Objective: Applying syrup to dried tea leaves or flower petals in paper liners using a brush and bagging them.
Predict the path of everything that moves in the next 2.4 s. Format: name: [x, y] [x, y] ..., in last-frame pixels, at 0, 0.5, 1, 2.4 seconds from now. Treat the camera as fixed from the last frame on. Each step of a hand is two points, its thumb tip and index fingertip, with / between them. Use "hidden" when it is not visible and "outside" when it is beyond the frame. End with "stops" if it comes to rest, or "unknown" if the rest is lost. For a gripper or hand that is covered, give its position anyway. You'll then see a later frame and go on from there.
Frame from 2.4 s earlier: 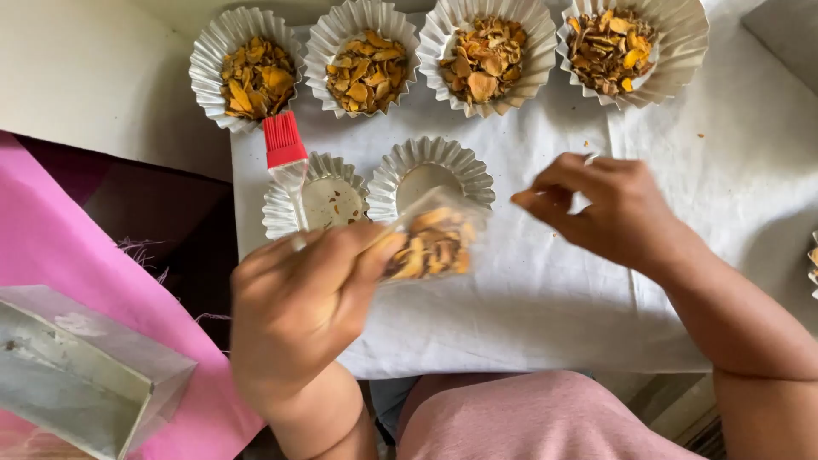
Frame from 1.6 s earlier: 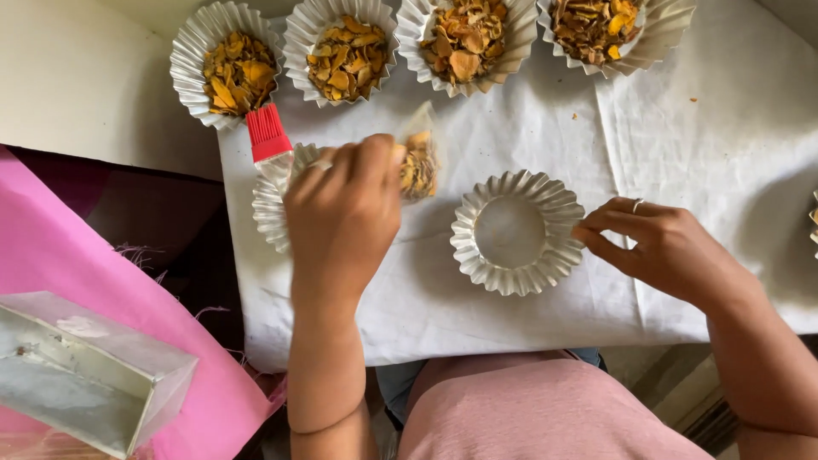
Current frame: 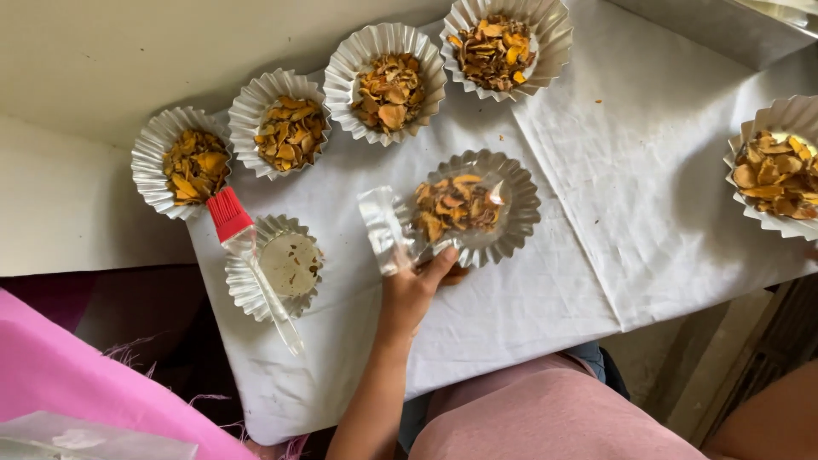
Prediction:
clear plastic bag of dried slices: [437, 215] [630, 193] hidden [632, 188]
empty fluted metal tin: [481, 207] [663, 203] hidden [664, 225]
small fluted metal tin with crumbs: [275, 267] [275, 267] [275, 267] [317, 262]
left hand: [465, 252]/[433, 214] [614, 229]/[596, 191] [532, 257]/[534, 225] [169, 374]/[149, 367]

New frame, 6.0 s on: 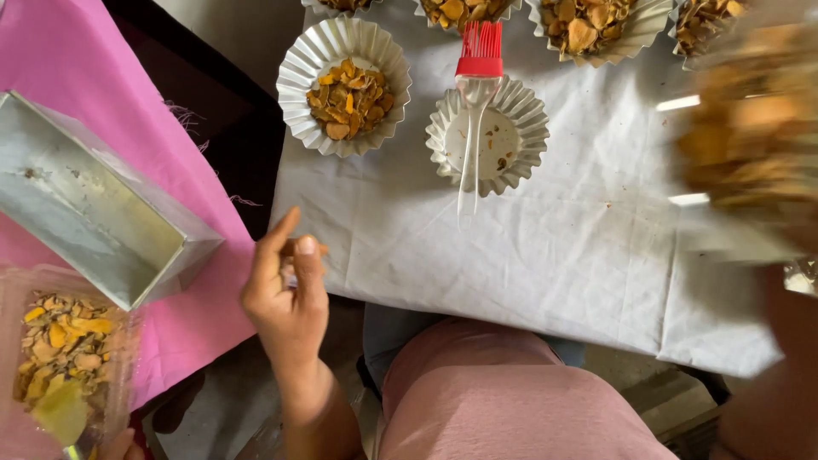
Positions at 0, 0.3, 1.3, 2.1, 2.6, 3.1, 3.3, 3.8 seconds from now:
red silicone brush with clear handle: [474, 112] [474, 112] [634, 129] [677, 118] [707, 113] [521, 42] [512, 28] [507, 38]
small fluted metal tin with crumbs: [488, 134] [488, 134] [633, 156] [657, 147] [665, 152] [778, 187] outside outside
fluted metal tin of broad dried slices: hidden [406, 228] [453, 194] [496, 118] stops
left hand: [303, 243]/[295, 214] [341, 265]/[326, 230] [405, 212]/[378, 173] [506, 187]/[504, 162] [625, 179]/[604, 171] [476, 139]/[463, 145] [471, 125]/[454, 136] [464, 131]/[451, 134]

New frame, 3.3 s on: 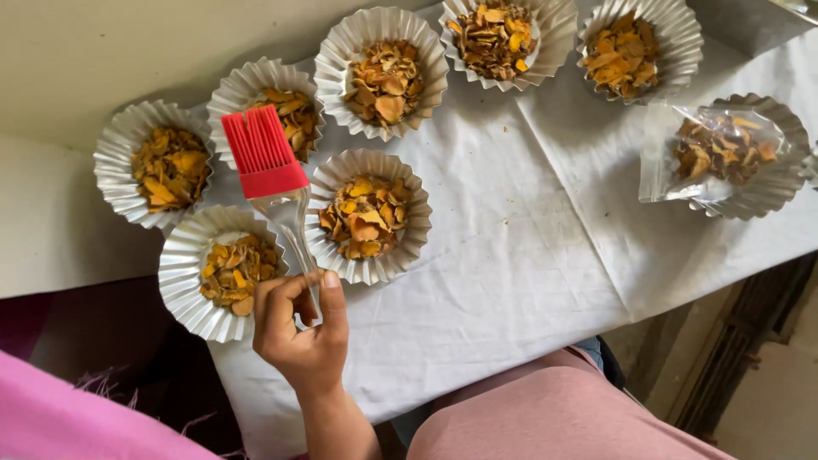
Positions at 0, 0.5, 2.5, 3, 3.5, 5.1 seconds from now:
red silicone brush with clear handle: [286, 220] [297, 214] [291, 230] [281, 228] [248, 250] [229, 333]
small fluted metal tin with crumbs: [651, 165] [801, 145] [482, 175] stops
left hand: [327, 273]/[321, 286] [331, 270]/[324, 276] [330, 280]/[322, 284] [322, 277]/[318, 281] [321, 301]/[256, 276] [282, 248]/[277, 226]
right hand: [562, 319]/[564, 316] [330, 256]/[323, 265] unknown

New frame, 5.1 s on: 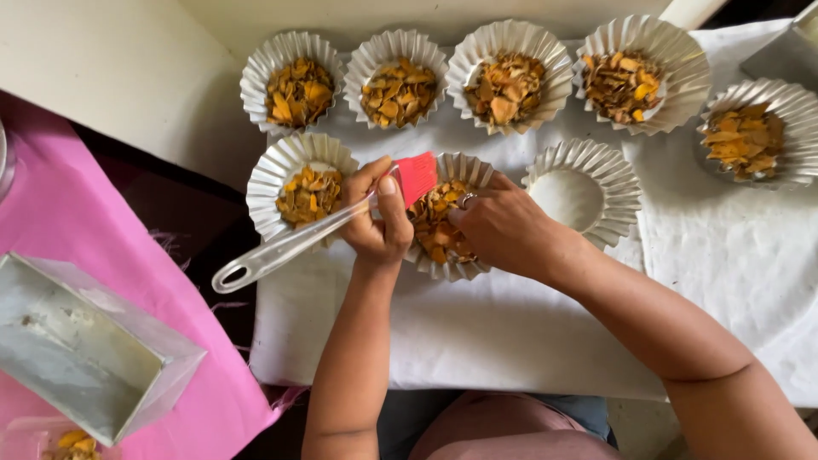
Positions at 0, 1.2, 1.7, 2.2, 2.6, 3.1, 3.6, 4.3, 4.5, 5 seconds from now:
red silicone brush with clear handle: [330, 222] [435, 245] [435, 245] [435, 245] [438, 243] [363, 262] [377, 255] [369, 239] [362, 238] [358, 239]
small fluted metal tin with crumbs: [582, 193] [582, 193] [582, 193] [582, 193] [582, 193] [582, 193] [582, 193] [582, 193] [582, 193] [585, 219]
oblong dried orange slice: hidden hidden hidden hidden hidden hidden [474, 198] [588, 186] [559, 217] [571, 251]
left hand: [389, 179]/[390, 161] [434, 298]/[437, 306] unknown

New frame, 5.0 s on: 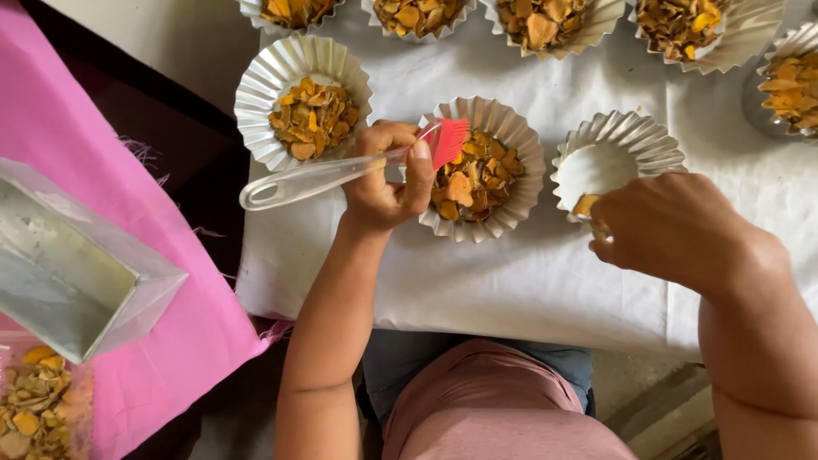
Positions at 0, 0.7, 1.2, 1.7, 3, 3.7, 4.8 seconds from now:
red silicone brush with clear handle: [358, 166] [337, 182] [342, 173] [359, 152] [345, 156] [362, 163] [344, 161]
small fluted metal tin with crumbs: [617, 164] [633, 174] stops
broad dried orange slice: hidden [478, 181] [501, 160] hidden [614, 176] stops
left hand: [421, 149]/[406, 142] [402, 151]/[394, 152] [409, 159]/[397, 159] [420, 141]/[409, 136] [411, 136]/[403, 135] [425, 153]/[416, 145] [407, 139]/[400, 139]
right hand: [598, 244]/[629, 240] [473, 209]/[465, 174] [517, 184]/[489, 146] [594, 172]/[605, 174] [498, 184]/[493, 175] [562, 152]/[552, 140] [478, 188]/[484, 184]

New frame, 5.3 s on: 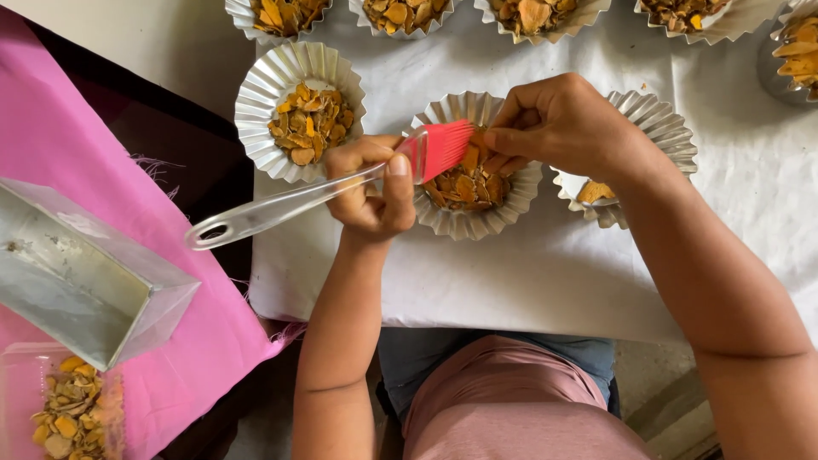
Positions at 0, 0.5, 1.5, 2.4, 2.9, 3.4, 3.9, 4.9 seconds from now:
red silicone brush with clear handle: [337, 185] [345, 177] [335, 173] [332, 179] [356, 207] [351, 185] [342, 180] [388, 189]
rounded dried orange slice: [482, 141] [485, 140] hidden hidden [615, 193] stops
small dried yellow slice: hidden hidden hidden [475, 160] [483, 130] [617, 180] hidden hidden
left hand: [405, 164]/[390, 159] [406, 156]/[393, 157] [397, 144]/[387, 142] [395, 152]/[389, 152] [414, 174]/[400, 170] [406, 149]/[392, 145] [398, 143]/[388, 140] [435, 168]/[432, 166]
right hand: [484, 141]/[489, 145] [494, 134]/[497, 138] [512, 155]/[506, 144] [488, 161]/[481, 155] [498, 138]/[472, 136] [621, 144]/[633, 120] [477, 194]/[477, 177] [510, 137]/[503, 130]

